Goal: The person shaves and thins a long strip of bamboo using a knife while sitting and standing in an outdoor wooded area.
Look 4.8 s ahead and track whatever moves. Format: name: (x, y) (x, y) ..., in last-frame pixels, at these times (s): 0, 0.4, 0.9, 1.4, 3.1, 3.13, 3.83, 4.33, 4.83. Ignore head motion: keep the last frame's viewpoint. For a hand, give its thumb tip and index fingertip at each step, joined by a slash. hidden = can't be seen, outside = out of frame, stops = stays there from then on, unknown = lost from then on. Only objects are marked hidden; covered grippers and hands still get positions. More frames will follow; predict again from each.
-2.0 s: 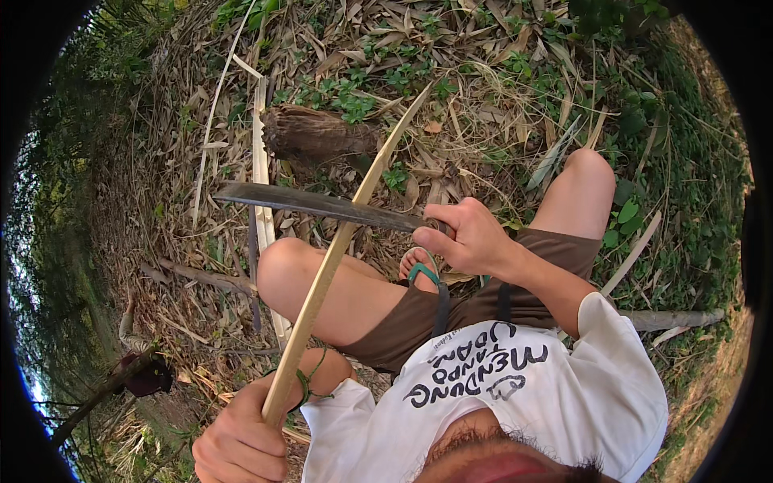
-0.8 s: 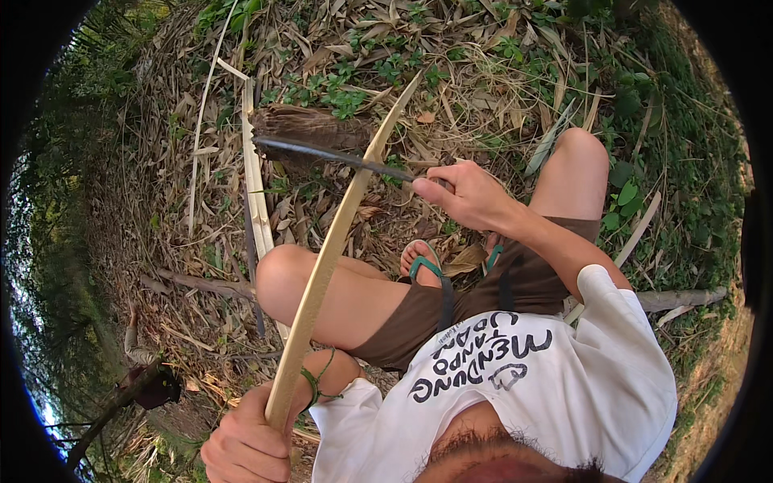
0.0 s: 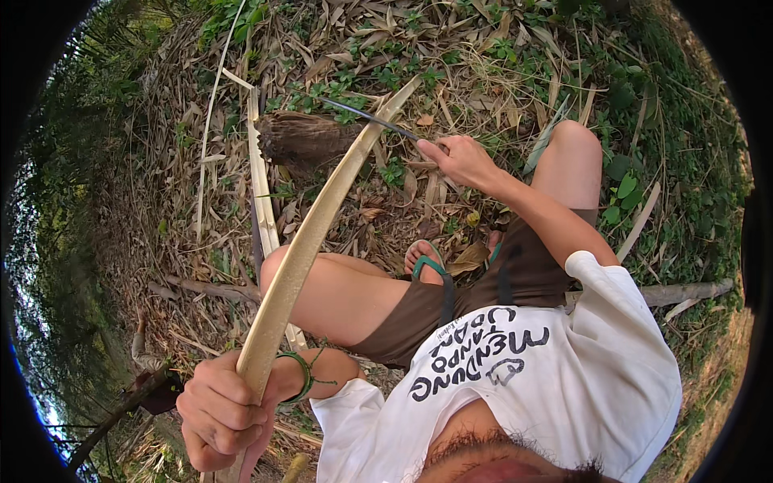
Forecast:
long pale bamboo strip: (314, 229) (316, 220) (326, 222) (322, 223) (312, 218) (310, 217) (295, 208) (304, 223) (293, 230)
machete knife with reddish wooden handle: (393, 127) (402, 119) (395, 136) (438, 109) (377, 131) (383, 120) (359, 139) (355, 153) (349, 140)
left hand: outside/(236, 444) outside/(233, 442) outside/(245, 450) outside/(233, 448) outside/(226, 480) outside/(223, 477) outside/(196, 445) outside/(219, 451) outside/(208, 440)
right hand: (414, 152)/(442, 171) (423, 140)/(451, 158) (431, 148)/(459, 167) (448, 123)/(472, 153) (411, 174)/(423, 193) (412, 166)/(425, 188) (396, 173)/(414, 191) (401, 174)/(418, 193) (388, 174)/(409, 189)

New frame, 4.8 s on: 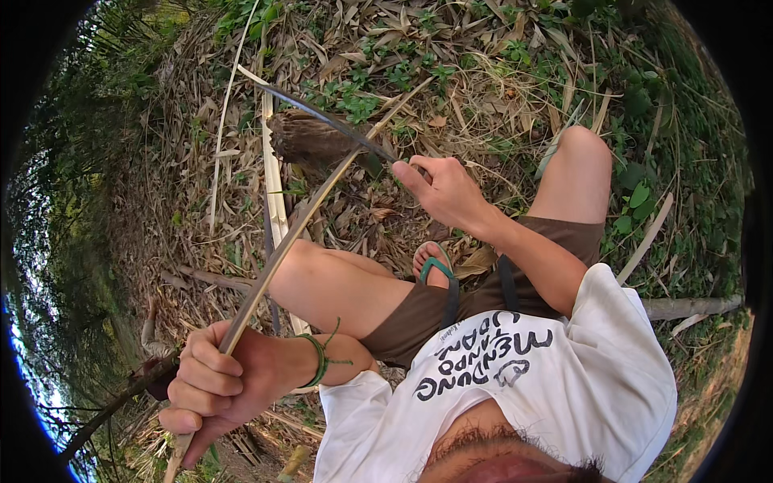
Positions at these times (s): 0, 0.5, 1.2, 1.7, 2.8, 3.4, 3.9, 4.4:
long pale bamboo strip: (297, 228) (297, 223) (301, 228) (291, 223) (293, 220) stops
machete knife with reddish wooden handle: (360, 139) (398, 117) (356, 143) (375, 120) (381, 130) (436, 106) (450, 132) (451, 133)
left hand: (192, 467)/(203, 423) (192, 465)/(206, 419) (195, 461)/(206, 414) (191, 454)/(202, 406) (191, 445)/(202, 397) (177, 435)/(184, 385) (181, 437)/(176, 376) (180, 442)/(176, 378)
right hand: (397, 176)/(419, 190) (419, 149)/(437, 173) (395, 171)/(414, 187) (401, 151)/(419, 171) (419, 142)/(441, 165) (446, 121)/(462, 144) (456, 147)/(469, 163) (455, 151)/(467, 164)

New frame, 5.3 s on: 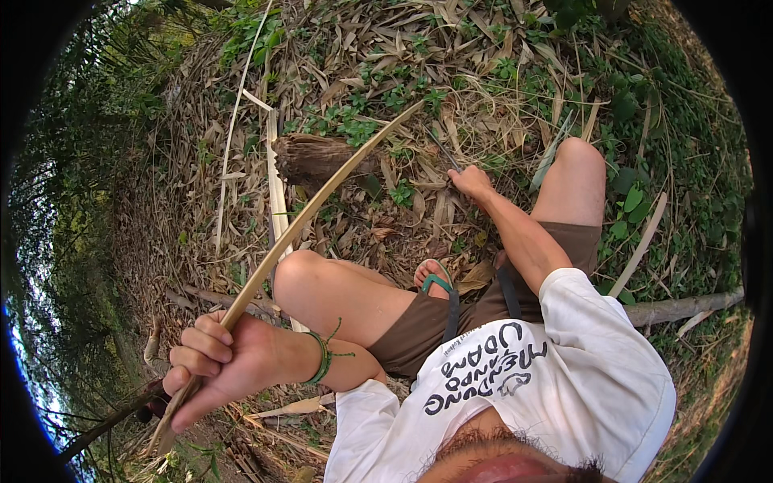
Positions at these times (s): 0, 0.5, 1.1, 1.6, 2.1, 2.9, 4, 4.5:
long pale bamboo strip: (294, 227) (287, 228) (279, 245) (288, 239) (285, 232) (281, 238) (277, 237) (275, 243)
machete knife with reddish wooden handle: (447, 153) (448, 156) (440, 139) (427, 132) (423, 120) (416, 116) (404, 119) (382, 135)
left hand: (181, 434)/(183, 371) (172, 417)/(171, 356) (171, 429)/(167, 368) (173, 440)/(189, 384) (171, 437)/(194, 383) (172, 429)/(195, 381) (172, 427)/(192, 375) (170, 425)/(190, 370)
right hand: (450, 173)/(463, 180) (455, 181)/(467, 175) (440, 148)/(444, 168) (435, 138)/(433, 156) (423, 124)/(431, 149) (416, 124)/(429, 146) (404, 129)/(419, 154) (397, 140)/(410, 168)

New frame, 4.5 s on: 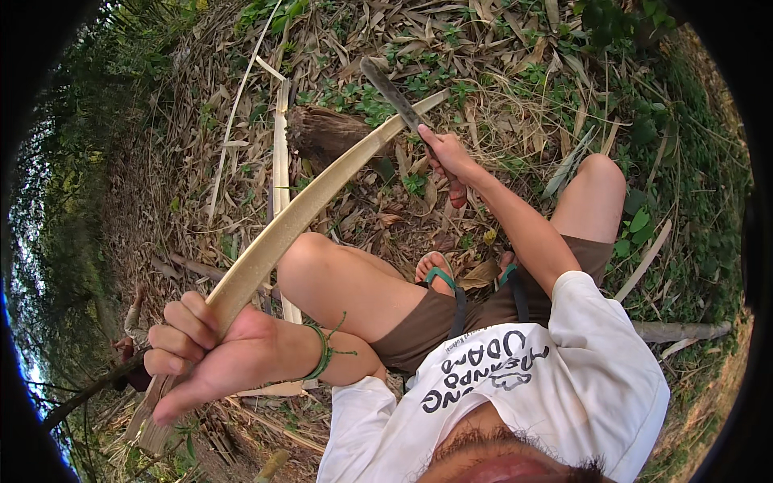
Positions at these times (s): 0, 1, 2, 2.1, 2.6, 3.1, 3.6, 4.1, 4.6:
machete knife with reddish wooden handle: (409, 115) (430, 110) (413, 121) (429, 111) (415, 118) (399, 128) (408, 121) (390, 140) (410, 128)
left hand: (158, 430)/(182, 363) (172, 443)/(196, 381) (169, 438)/(190, 366) (170, 441)/(191, 373) (162, 437)/(185, 364) (167, 443)/(192, 372) (159, 428)/(179, 355) (163, 428)/(188, 360) (164, 426)/(183, 355)
right hand: (425, 123)/(434, 154) (433, 125)/(443, 150) (425, 142)/(441, 169) (431, 135)/(445, 163) (429, 135)/(442, 165) (416, 144)/(434, 175) (415, 140)/(430, 172) (414, 161)/(430, 189) (425, 149)/(443, 178)

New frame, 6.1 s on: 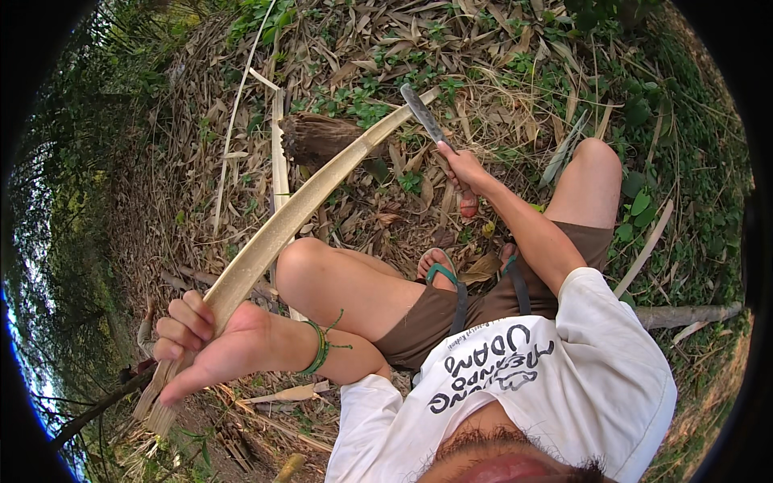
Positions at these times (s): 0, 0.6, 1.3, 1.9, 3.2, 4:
long pale bamboo strip: (287, 219) (285, 214) (284, 202) (283, 211) (287, 218) (305, 225)
machete knife with reddish wooden handle: (432, 129) (439, 132) (420, 145) (438, 120) (398, 148) (389, 157)
left hand: (166, 413)/(182, 346) (160, 411)/(178, 342) (146, 394)/(164, 330) (156, 402)/(180, 341) (170, 414)/(191, 355) (191, 446)/(209, 382)
right hand: (440, 143)/(452, 168) (446, 147)/(460, 171) (436, 164)/(457, 187) (434, 138)/(451, 162) (420, 187)/(432, 182) (435, 166)/(442, 157)

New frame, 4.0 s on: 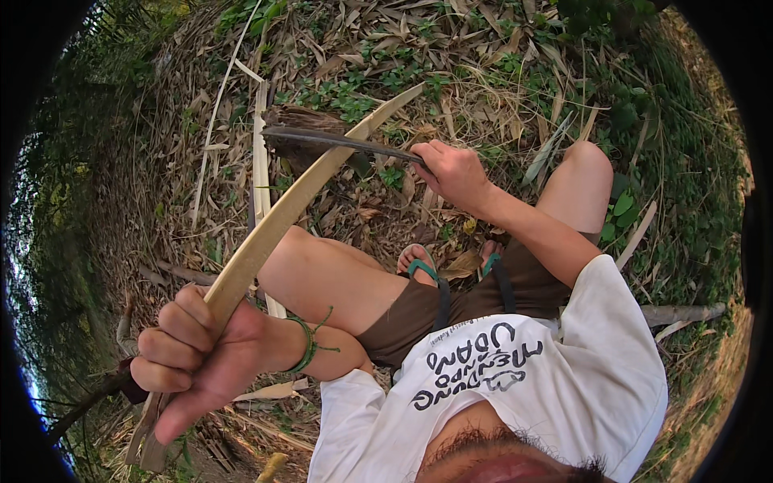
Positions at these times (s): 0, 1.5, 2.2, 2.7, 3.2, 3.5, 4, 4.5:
long pale bamboo strip: (287, 210) (256, 192) (272, 32) outside outside (229, 86) (188, 208) (254, 197)
machete knife with reddish wooden handle: (374, 149) (455, 127) (346, 8) outside outside (443, 15) (423, 129) (354, 149)
left hand: (168, 448)/(184, 378) (132, 366)/(147, 308) unknown
right hand: (420, 159)/(428, 151) (451, 149)/(459, 151) (308, 60)/(331, 39) unknown

